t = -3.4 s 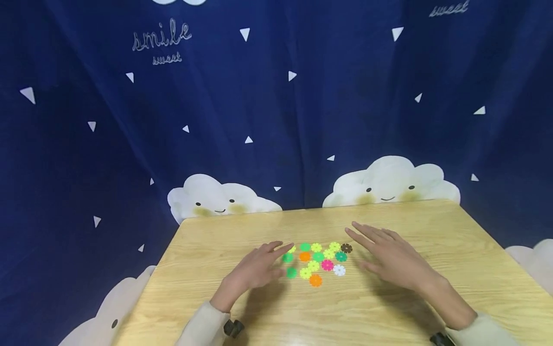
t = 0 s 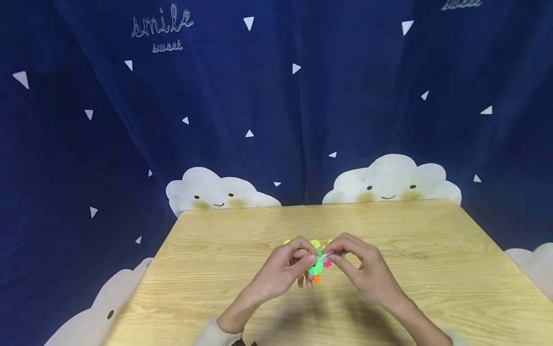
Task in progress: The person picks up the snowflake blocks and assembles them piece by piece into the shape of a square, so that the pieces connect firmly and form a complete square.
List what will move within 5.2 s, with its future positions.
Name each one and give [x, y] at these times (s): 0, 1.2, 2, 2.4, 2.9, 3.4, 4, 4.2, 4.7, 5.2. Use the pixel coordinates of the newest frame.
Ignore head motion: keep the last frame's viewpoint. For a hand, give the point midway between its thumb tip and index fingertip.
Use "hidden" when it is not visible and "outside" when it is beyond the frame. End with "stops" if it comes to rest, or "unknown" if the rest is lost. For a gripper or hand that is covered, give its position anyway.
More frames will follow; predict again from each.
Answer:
light green snowflake block: [316, 266] [320, 271] [298, 262] [283, 265] [264, 266] [261, 266] [263, 266] [264, 266] [267, 267] [271, 267]
white snowflake block: [325, 257] [324, 265] [308, 260] [291, 258] [270, 257] [266, 257] [268, 258] [270, 256] [272, 255] [275, 255]
orange snowflake block: [315, 279] [315, 279] [315, 279] [315, 279] [315, 279] [315, 279] [319, 276] [322, 278] [322, 279] [330, 263]
left hand: [320, 258] [325, 262] [314, 262] [294, 262] [273, 261] [269, 261] [272, 260] [275, 257] [275, 257] [280, 258]
right hand: [328, 257] [330, 264] [313, 260] [318, 251] [322, 258] [312, 273] [316, 275] [318, 275] [322, 276] [329, 260]

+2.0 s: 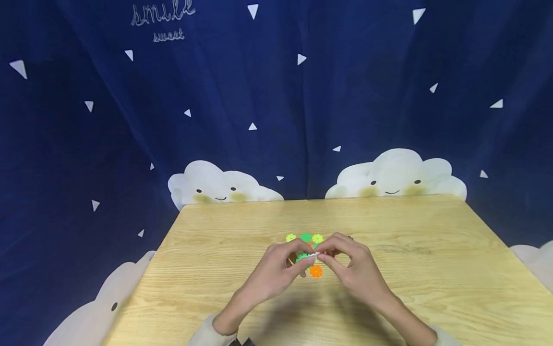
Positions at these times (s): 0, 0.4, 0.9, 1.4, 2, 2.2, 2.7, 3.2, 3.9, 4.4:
light green snowflake block: [302, 258] [287, 261] [267, 261] [264, 262] [266, 261] [268, 262] [271, 262] [275, 262] [289, 266] [300, 270]
white snowflake block: [312, 256] [295, 254] [273, 253] [269, 253] [271, 253] [274, 252] [275, 250] [279, 251] [296, 254] [308, 259]
orange snowflake block: [316, 271] [316, 271] [316, 271] [316, 271] [322, 272] [325, 274] [326, 276] [333, 260] [334, 249] [323, 255]
left hand: [319, 258] [297, 258] [276, 256] [273, 257] [276, 256] [278, 252] [279, 253] [283, 254] [300, 258] [312, 262]
right hand: [317, 257] [322, 247] [326, 254] [315, 268] [319, 271] [321, 271] [325, 272] [333, 256] [334, 244] [325, 249]

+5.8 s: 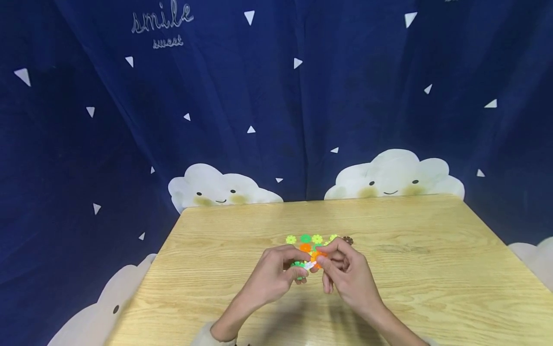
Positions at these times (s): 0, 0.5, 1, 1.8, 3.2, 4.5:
light green snowflake block: [301, 268] [303, 271] [299, 265] [292, 266] [275, 260] [280, 258]
white snowflake block: [310, 265] [314, 265] [309, 263] [299, 262] [283, 256] [288, 254]
orange snowflake block: [319, 259] [320, 258] [317, 261] [310, 260] [293, 253] [299, 250]
left hand: [313, 268] [319, 267] [321, 264] [315, 262] [297, 254] [302, 252]
right hand: [319, 256] [321, 255] [319, 255] [328, 245] [334, 255] [334, 272]

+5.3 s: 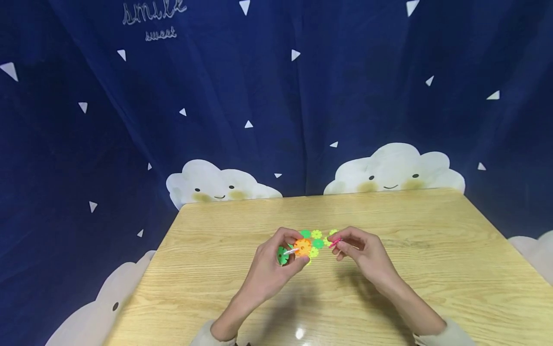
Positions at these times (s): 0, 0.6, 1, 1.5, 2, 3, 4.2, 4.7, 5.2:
light green snowflake block: [283, 256] [289, 257] [292, 258] [296, 261] [300, 263] [303, 264] [302, 292] [295, 285] hidden
white snowflake block: [292, 251] [298, 253] [301, 254] [304, 257] [308, 259] [310, 261] [309, 280] [300, 273] [287, 261]
orange snowflake block: [302, 247] [309, 250] [312, 252] [316, 254] [319, 257] [321, 258] [314, 267] [303, 259] [293, 252]
pink snowflake block: [336, 242] [330, 242] [328, 245] [329, 248] [331, 252] [333, 254] [318, 253] [300, 248] [293, 240]
left hand: [308, 249] [315, 250] [318, 253] [322, 257] [324, 260] [326, 260] [324, 249] [315, 246] [307, 238]
right hand: [335, 242] [334, 239] [333, 243] [335, 248] [338, 252] [338, 254] [344, 231] [348, 234] [346, 236]

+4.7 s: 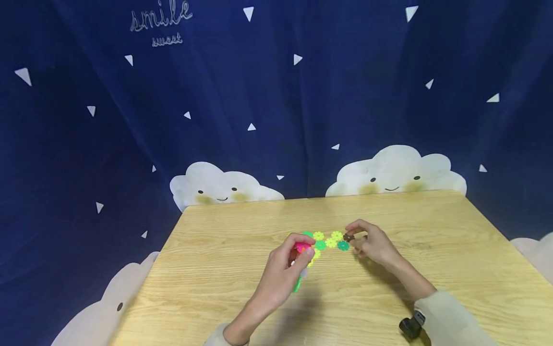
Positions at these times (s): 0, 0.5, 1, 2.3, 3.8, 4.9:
light green snowflake block: [297, 284] hidden hidden [304, 284] [319, 298] [320, 304]
white snowflake block: [302, 273] [289, 261] [297, 262] [309, 271] [320, 285] [323, 289]
orange snowflake block: [306, 259] [295, 252] [303, 250] [308, 253] [314, 265] [313, 266]
pink snowflake block: [302, 248] [296, 240] [304, 240] [308, 243] [313, 253] [316, 255]
brown snowflake block: [348, 236] [348, 237] [352, 235] [342, 239] [327, 250] [330, 251]
left hand: [317, 246] [309, 238] [315, 239] [319, 242] [330, 255] [328, 260]
right hand: [350, 235] [348, 237] [352, 241] [346, 237] [331, 252] [334, 251]

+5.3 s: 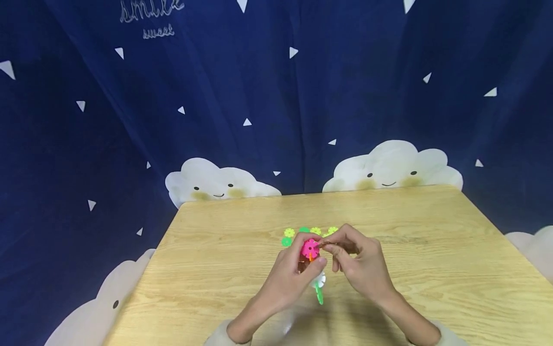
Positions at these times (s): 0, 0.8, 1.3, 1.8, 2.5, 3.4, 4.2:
light green snowflake block: [320, 295] [317, 291] [303, 282] [289, 280] stops
white snowflake block: [321, 281] [312, 276] [298, 268] [292, 268] [294, 267] [291, 266] [290, 266]
pink snowflake block: [311, 249] [303, 249] [286, 243] [284, 240] stops
brown snowflake block: [325, 245] [317, 243] [299, 239] stops
dark green snowflake block: [339, 244] [339, 244] [339, 244] [339, 244] [343, 246] [340, 250] [324, 237]
left hand: [327, 249] [318, 242] [300, 233] [299, 235] [302, 238] [299, 235] [299, 235]
right hand: [327, 246] [323, 244] [340, 230] [338, 241] [340, 243] [342, 246] [328, 231]

